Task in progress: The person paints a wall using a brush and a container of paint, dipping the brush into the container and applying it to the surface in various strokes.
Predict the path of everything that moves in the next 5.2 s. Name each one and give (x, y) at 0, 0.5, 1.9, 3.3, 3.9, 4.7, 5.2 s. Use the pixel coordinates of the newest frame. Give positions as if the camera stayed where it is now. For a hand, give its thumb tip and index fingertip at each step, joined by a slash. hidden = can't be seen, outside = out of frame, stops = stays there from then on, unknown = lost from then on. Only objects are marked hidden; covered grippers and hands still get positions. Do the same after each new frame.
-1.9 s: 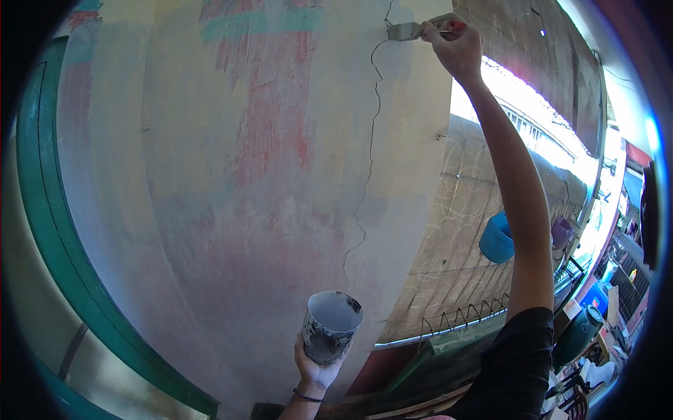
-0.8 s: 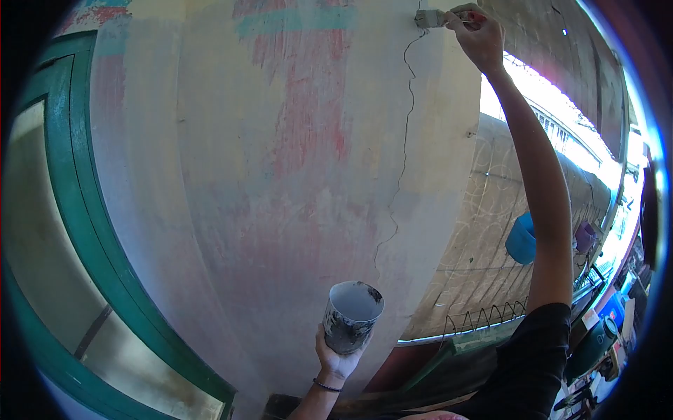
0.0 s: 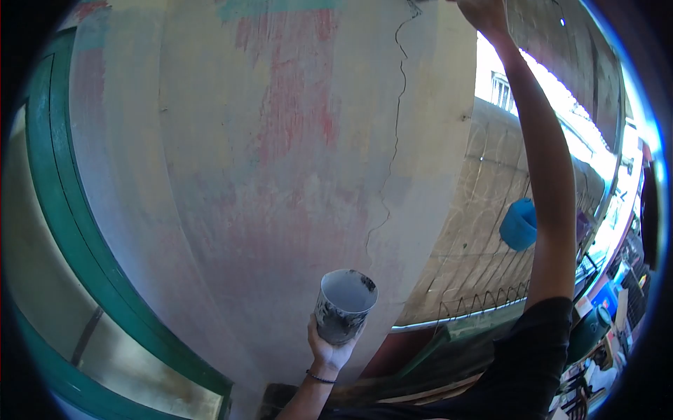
paintbrush with red handle: hidden hidden (453, 18) (406, 199) (455, 68) (419, 42) (393, 214)
right hand: outside outside (461, 22)/(460, 17) (413, 217)/(407, 213) (436, 61)/(433, 58) (420, 43)/(421, 40) (403, 223)/(393, 219)

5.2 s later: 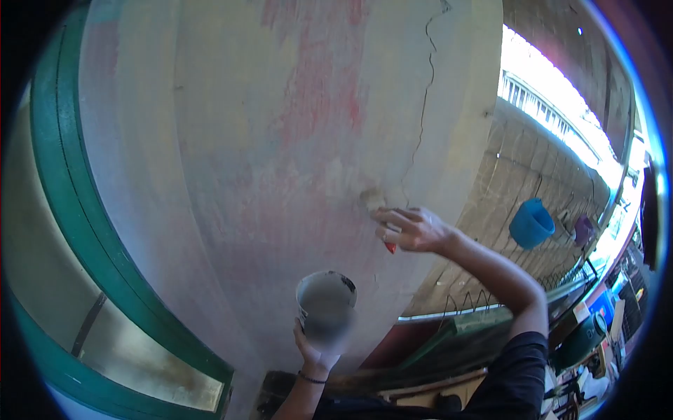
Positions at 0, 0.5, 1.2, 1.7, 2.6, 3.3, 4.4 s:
paintbrush with red handle: (381, 218) (406, 311) (409, 334) (409, 331) (408, 327) (415, 327) (503, 180)
paint-smeared container: (326, 304) (327, 329) (372, 340) (382, 336) (377, 335) (379, 338) (373, 307)
left hand: (295, 317)/(322, 299) (306, 331)/(340, 323) (339, 330)/(363, 322) (355, 331)/(369, 314) (353, 333)/(361, 317) (355, 336)/(365, 324) (340, 311)/(365, 302)
right hand: (392, 229)/(381, 226) (419, 314)/(424, 313) (412, 334)/(423, 327) (405, 331)/(413, 324) (406, 326)/(415, 318) (416, 328)/(424, 320) (518, 196)/(516, 192)

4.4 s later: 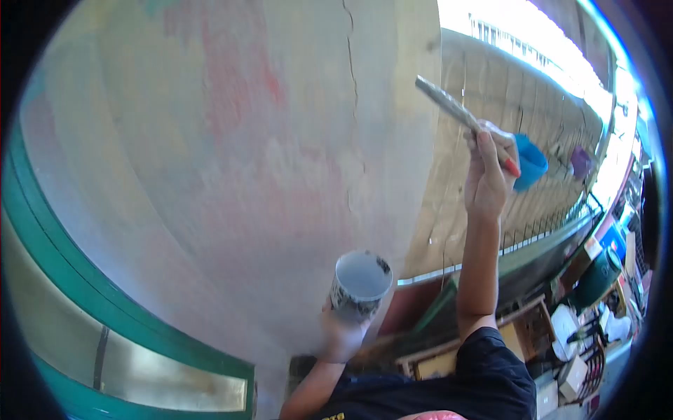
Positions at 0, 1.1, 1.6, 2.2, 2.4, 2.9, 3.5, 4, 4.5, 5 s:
paintbrush with red handle: (465, 119) outside (434, 81) (432, 97) (432, 102) (430, 114) outside (428, 72) (430, 139) (437, 66)
right hand: (488, 134)/(485, 130) outside (431, 83)/(438, 77) outside outside (439, 125)/(439, 125) outside (434, 87)/(436, 84) (437, 144)/(437, 143) (443, 81)/(446, 81)

